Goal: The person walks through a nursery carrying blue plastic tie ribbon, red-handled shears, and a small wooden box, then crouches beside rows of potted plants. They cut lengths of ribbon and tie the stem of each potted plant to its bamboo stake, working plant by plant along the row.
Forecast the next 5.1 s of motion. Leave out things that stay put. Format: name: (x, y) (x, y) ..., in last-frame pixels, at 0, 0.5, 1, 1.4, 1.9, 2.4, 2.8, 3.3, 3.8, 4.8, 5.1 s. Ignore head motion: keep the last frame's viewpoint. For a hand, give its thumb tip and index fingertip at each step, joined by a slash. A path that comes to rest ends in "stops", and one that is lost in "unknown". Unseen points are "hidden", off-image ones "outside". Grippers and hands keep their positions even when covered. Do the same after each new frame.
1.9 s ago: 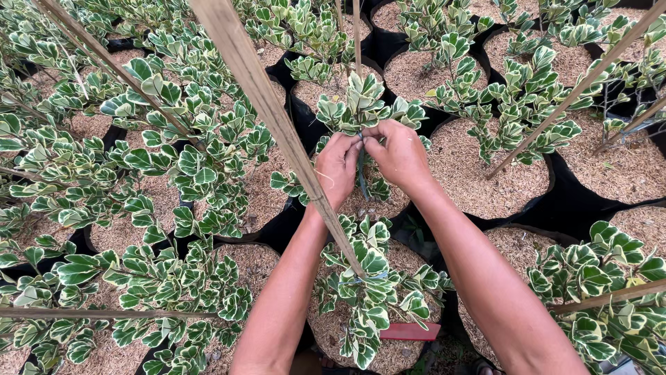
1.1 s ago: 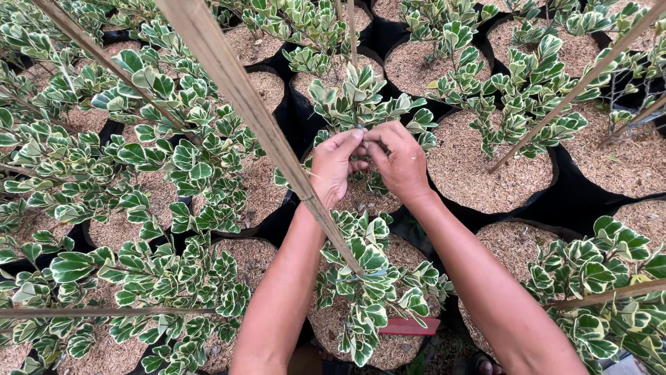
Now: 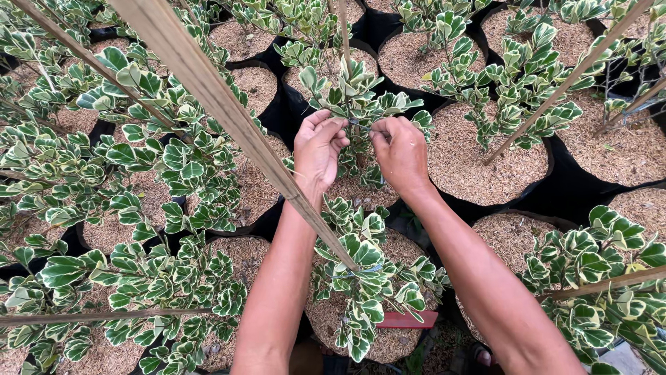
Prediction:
red-handled utility knife: (406, 320) (406, 320) (406, 320) (408, 348) outside (485, 281) (447, 204) (420, 165) (369, 140) (417, 301) (395, 309)
blue plastic tie ribbon: (359, 124) (360, 128) (373, 150) (381, 149) (384, 152) (376, 155) (380, 156) (357, 167) (335, 177) (267, 167) (320, 240)
left hand: (337, 120)/(326, 110) (345, 119)/(348, 121) (338, 148)/(340, 150) (375, 132)/(366, 153) (371, 129)/(360, 138) (373, 121)/(364, 137) (362, 129)/(356, 129) (362, 138)/(356, 135) (341, 141)/(342, 145) (268, 172)/(267, 176) (317, 211)/(314, 207)
right hand: (374, 133)/(377, 130) (374, 134)/(376, 131) (403, 372)/(435, 355) (399, 331)/(388, 320) outside/(430, 359) (477, 301)/(473, 283) (444, 199)/(437, 204) (423, 179)/(421, 180) (373, 151)/(379, 144) (379, 344)/(377, 327) (392, 286)/(395, 255)

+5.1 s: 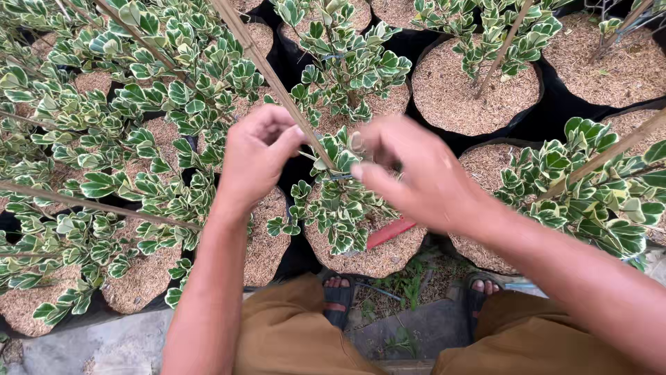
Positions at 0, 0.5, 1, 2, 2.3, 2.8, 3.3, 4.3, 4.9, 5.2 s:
blue plastic tie ribbon: (308, 154) (420, 16) (371, 109) hidden hidden hidden (372, 108) (382, 106) (378, 123) (377, 126)
blue plastic ribbon strip: hidden hidden hidden hidden hidden hidden hidden (399, 94) (460, 96) (460, 96)
left hand: (303, 126)/(301, 124) (298, 128)/(300, 136) (345, 106)/(340, 90) (343, 93)/(340, 82) (344, 87)/(339, 76) (342, 82)/(341, 69) (350, 107)/(350, 99) (367, 108)/(363, 111) (367, 121)/(366, 124) (369, 126)/(367, 127)
right hand: (363, 174)/(366, 151) (418, 42)/(401, 57) (382, 119)/(380, 117) (372, 101)/(378, 102) (367, 85)/(376, 80) (368, 84)/(373, 81) (377, 112)/(375, 105) (409, 96)/(408, 97) (393, 106)/(386, 113) (401, 105)/(397, 110)

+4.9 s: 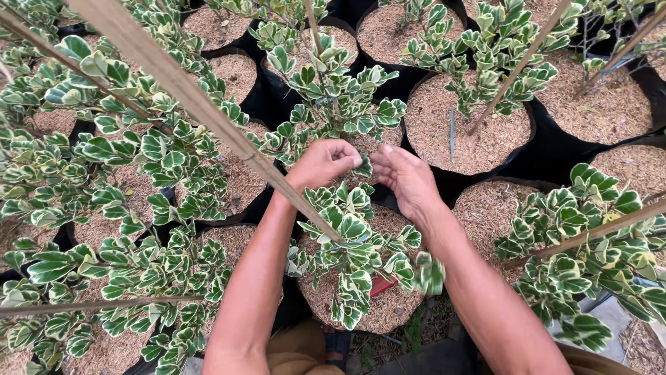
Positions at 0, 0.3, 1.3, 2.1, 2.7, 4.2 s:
blue plastic tie ribbon: (370, 164) (370, 166) (403, 127) (378, 146) hidden hidden
left hand: (359, 162)/(358, 164) (361, 165)/(359, 166) (338, 134)/(340, 134) (342, 141)/(338, 142) (329, 129)/(329, 131) (334, 122)/(328, 123)
right hand: (386, 147)/(378, 153) (395, 146)/(390, 150) (401, 142)/(389, 145) (369, 142)/(370, 143) (357, 135)/(374, 143) (356, 134)/(348, 130)

